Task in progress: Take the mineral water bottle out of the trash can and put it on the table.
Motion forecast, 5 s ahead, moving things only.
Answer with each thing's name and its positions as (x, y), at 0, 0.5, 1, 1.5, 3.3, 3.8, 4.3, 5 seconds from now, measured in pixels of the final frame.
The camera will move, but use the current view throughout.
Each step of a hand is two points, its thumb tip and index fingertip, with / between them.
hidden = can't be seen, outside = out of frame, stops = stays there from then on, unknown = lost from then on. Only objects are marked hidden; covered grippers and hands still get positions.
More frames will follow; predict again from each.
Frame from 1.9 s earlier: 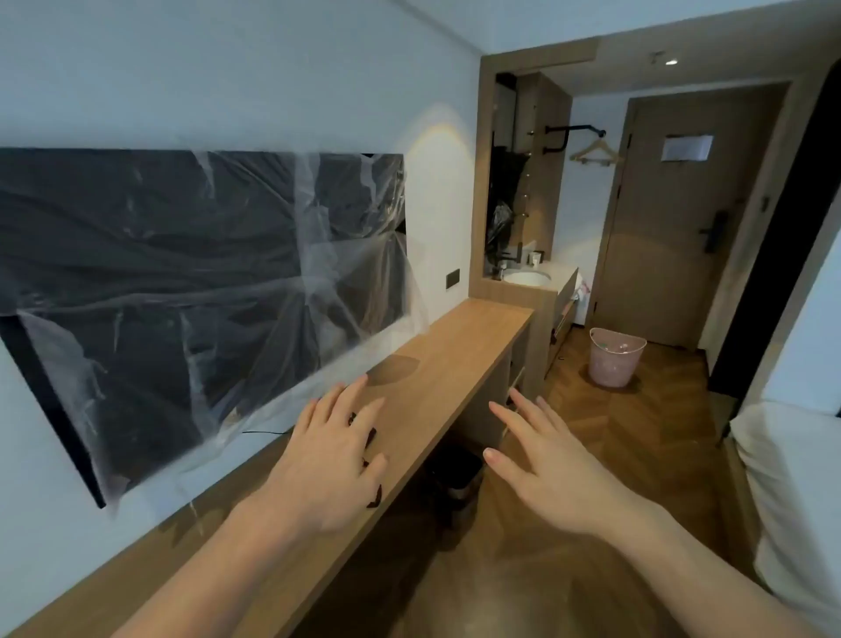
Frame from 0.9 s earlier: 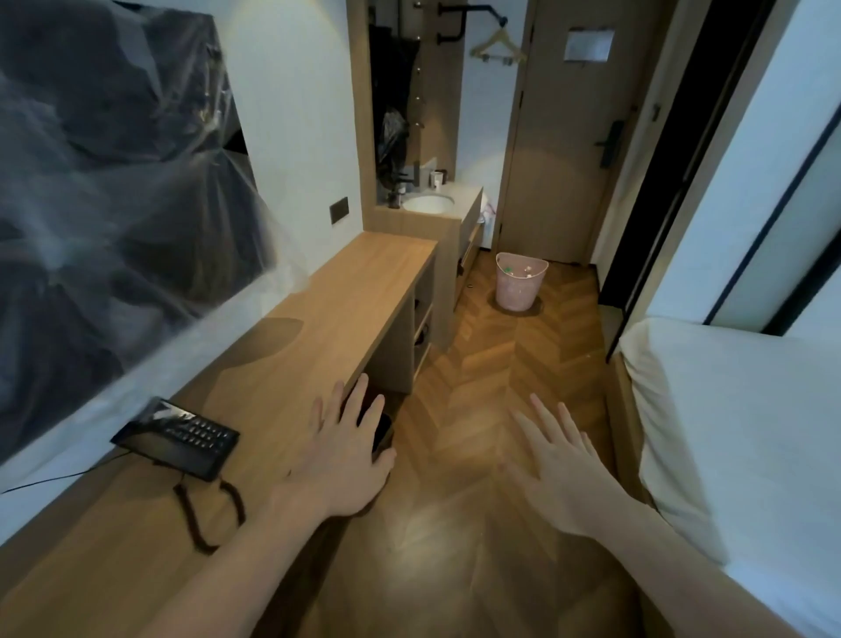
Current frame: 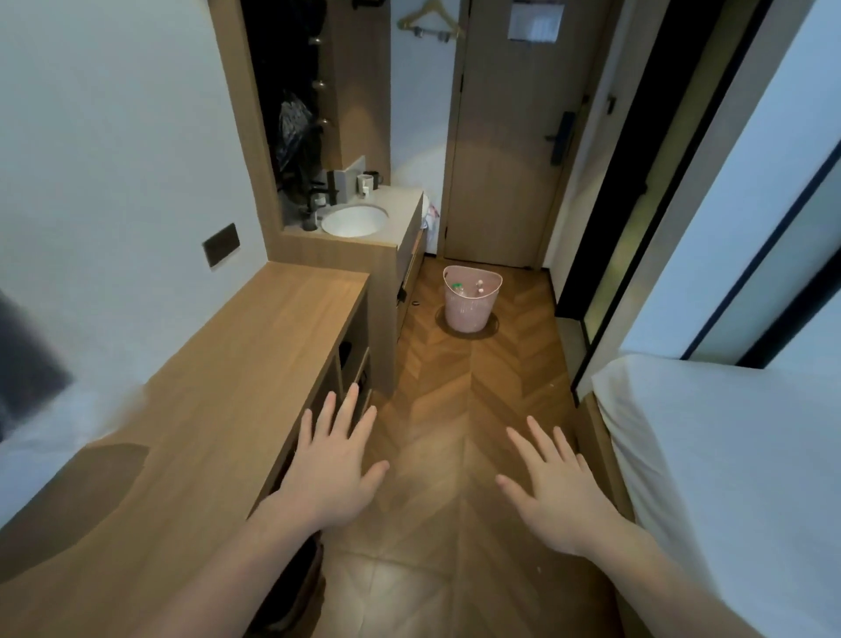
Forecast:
blue-label water bottle with white cap: hidden hidden hidden hidden (451, 296) (451, 296) (451, 296) (461, 269)
blue-label water bottle with white cap: hidden hidden hidden hidden (455, 297) (455, 297) (461, 296) (474, 263)
left hand: (390, 452)/(374, 397) (468, 321)/(457, 292) (469, 261)/(457, 244) (488, 228)/(483, 216) unknown
right hand: (496, 468)/(508, 422) (528, 338)/(535, 316) (517, 261)/(519, 248) (530, 229)/(538, 224) unknown

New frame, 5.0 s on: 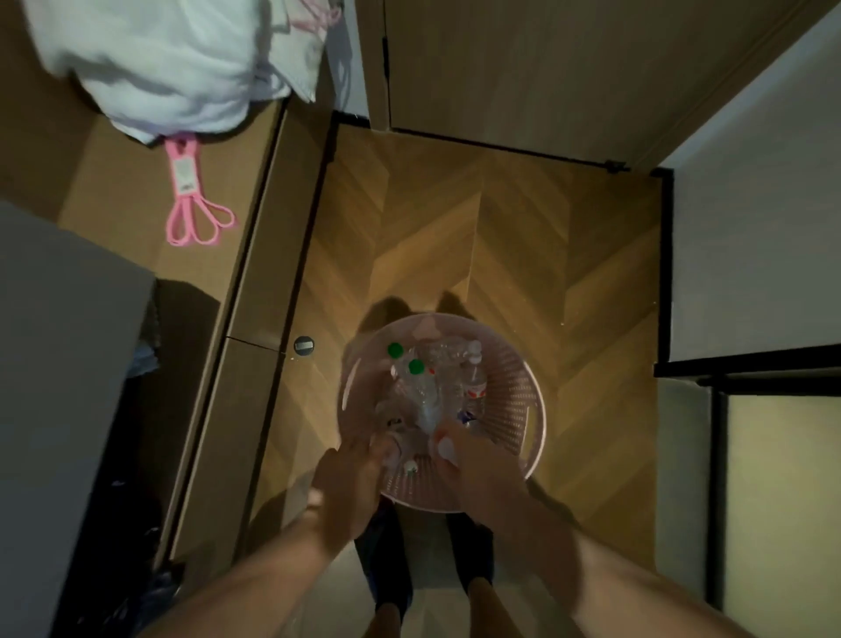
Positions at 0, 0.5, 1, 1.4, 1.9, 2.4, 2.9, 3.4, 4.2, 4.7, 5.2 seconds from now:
blue-label water bottle with white cap: (392, 439) outside hidden hidden hidden hidden hidden hidden hidden hidden hidden
blue-label water bottle with white cap: (445, 445) outside hidden hidden hidden hidden hidden hidden hidden hidden hidden
left hand: (383, 465)/(384, 449) outside unknown
right hand: (433, 452)/(432, 434) outside unknown

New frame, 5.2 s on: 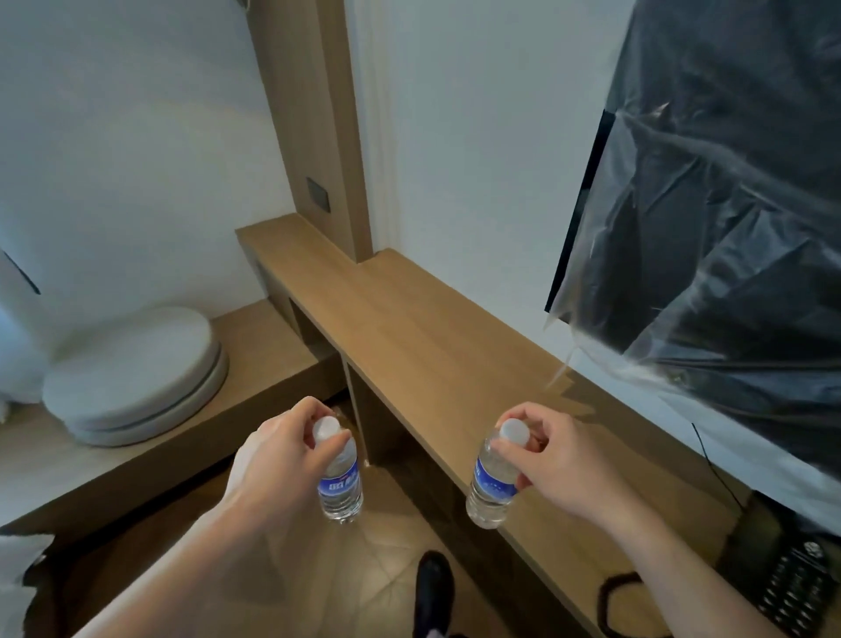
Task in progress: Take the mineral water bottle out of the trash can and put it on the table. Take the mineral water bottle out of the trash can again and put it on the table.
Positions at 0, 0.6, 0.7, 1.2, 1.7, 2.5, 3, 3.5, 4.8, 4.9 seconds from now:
blue-label water bottle with white cap: (338, 475) (329, 287) (328, 275) (339, 245) (343, 238) (327, 227) hidden hidden hidden hidden
blue-label water bottle with white cap: (495, 478) (411, 304) (406, 289) (379, 255) (373, 253) (360, 243) hidden hidden hidden hidden
left hand: (349, 431)/(335, 424) (337, 275)/(327, 274) (337, 262)/(326, 262) (352, 247)/(344, 245) (356, 244)/(355, 241) (374, 292)/(404, 280) (387, 550)/(460, 543) outside unknown
right hand: (489, 444)/(496, 434) (414, 305)/(419, 301) (411, 290)/(414, 287) (392, 265)/(393, 262) (383, 263)/(390, 263) (394, 344)/(444, 340) outside unknown

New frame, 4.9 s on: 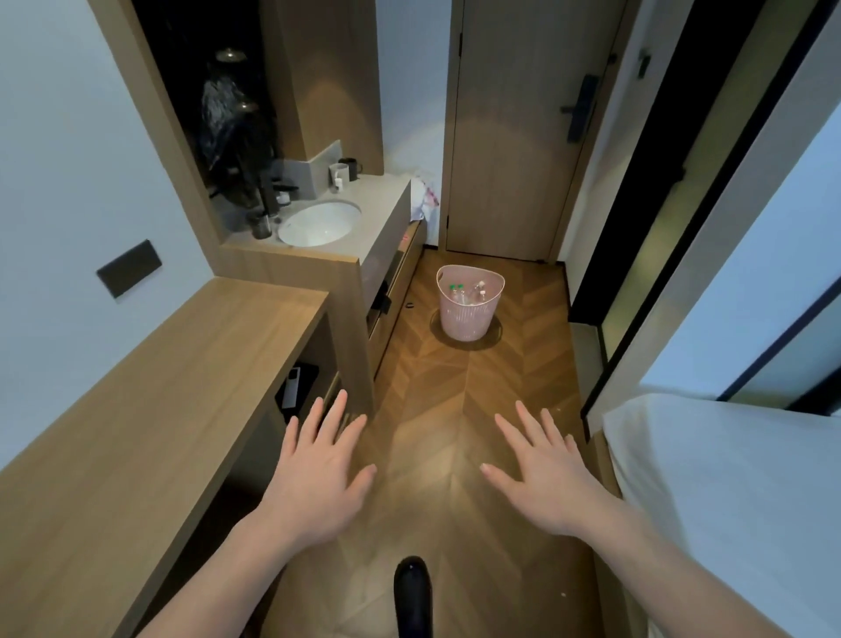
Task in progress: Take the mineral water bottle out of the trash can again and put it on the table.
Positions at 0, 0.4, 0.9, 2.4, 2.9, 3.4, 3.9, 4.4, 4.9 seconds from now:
clear water bottle with green cap: (459, 295) (459, 295) (459, 295) (459, 295) (459, 295) (459, 295) (462, 295) (458, 278) (459, 223)
clear ribbed water bottle with white cap: hidden hidden hidden (474, 330) (474, 330) (474, 330) (472, 330) (474, 304) (475, 239)
left hand: (379, 454)/(368, 402) (461, 311)/(456, 285) (491, 250)/(484, 234) (471, 209)/(466, 207) unknown
right hand: (481, 457)/(495, 406) (522, 323)/(537, 298) (542, 258)/(550, 245) (503, 209)/(504, 211) unknown

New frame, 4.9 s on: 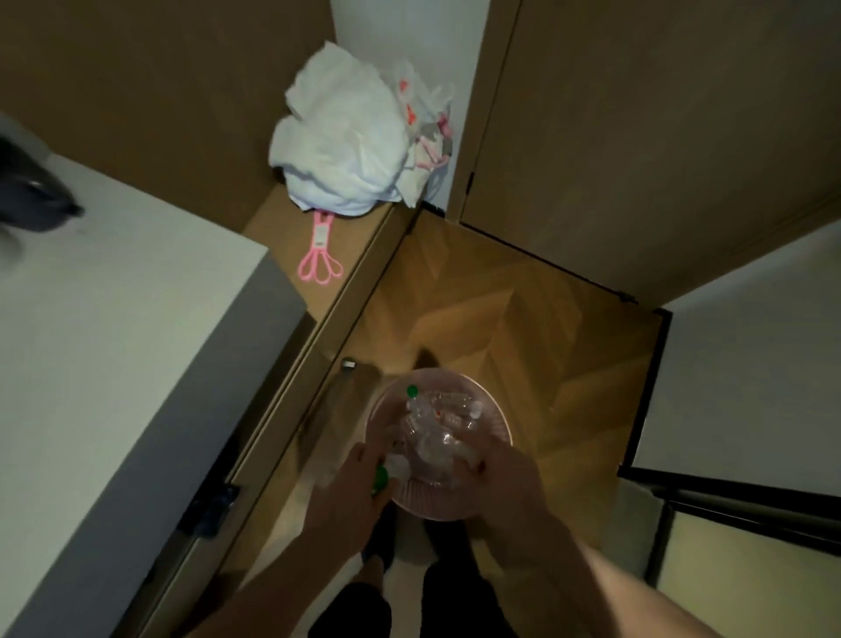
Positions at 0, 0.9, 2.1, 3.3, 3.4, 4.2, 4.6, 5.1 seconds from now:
clear water bottle with green cap: (392, 471) outside hidden hidden hidden hidden hidden hidden
clear ribbed water bottle with white cap: (449, 454) outside hidden hidden hidden hidden hidden hidden
left hand: (398, 481)/(390, 446) outside unknown
right hand: (453, 455)/(449, 429) outside unknown

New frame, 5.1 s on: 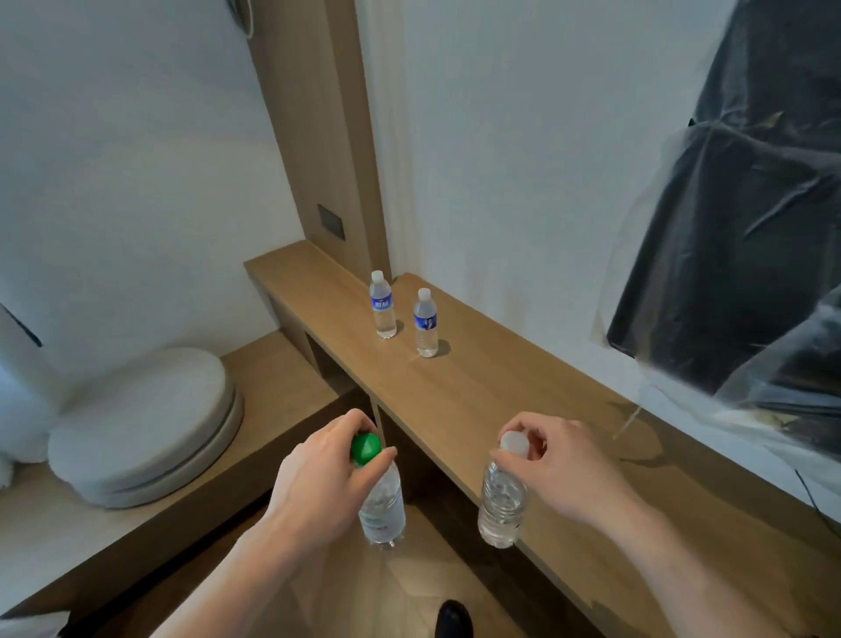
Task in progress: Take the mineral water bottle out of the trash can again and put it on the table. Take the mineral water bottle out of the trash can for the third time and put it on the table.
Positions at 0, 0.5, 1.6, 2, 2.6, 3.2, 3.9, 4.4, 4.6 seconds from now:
clear water bottle with green cap: (378, 493) (403, 388) (405, 348) (406, 352) (406, 352) hidden hidden hidden hidden
clear ribbed water bottle with white cap: (503, 495) (481, 394) (449, 363) (453, 365) (453, 365) hidden hidden hidden hidden
left hand: (398, 447)/(378, 440) (418, 347)/(403, 342) (407, 319)/(404, 311) (409, 301)/(419, 290) (477, 484)/(530, 467) outside unknown
right hand: (490, 453)/(503, 453) (470, 361)/(479, 358) (443, 335)/(458, 331) (444, 340)/(474, 324) (493, 621)/(585, 634) unknown

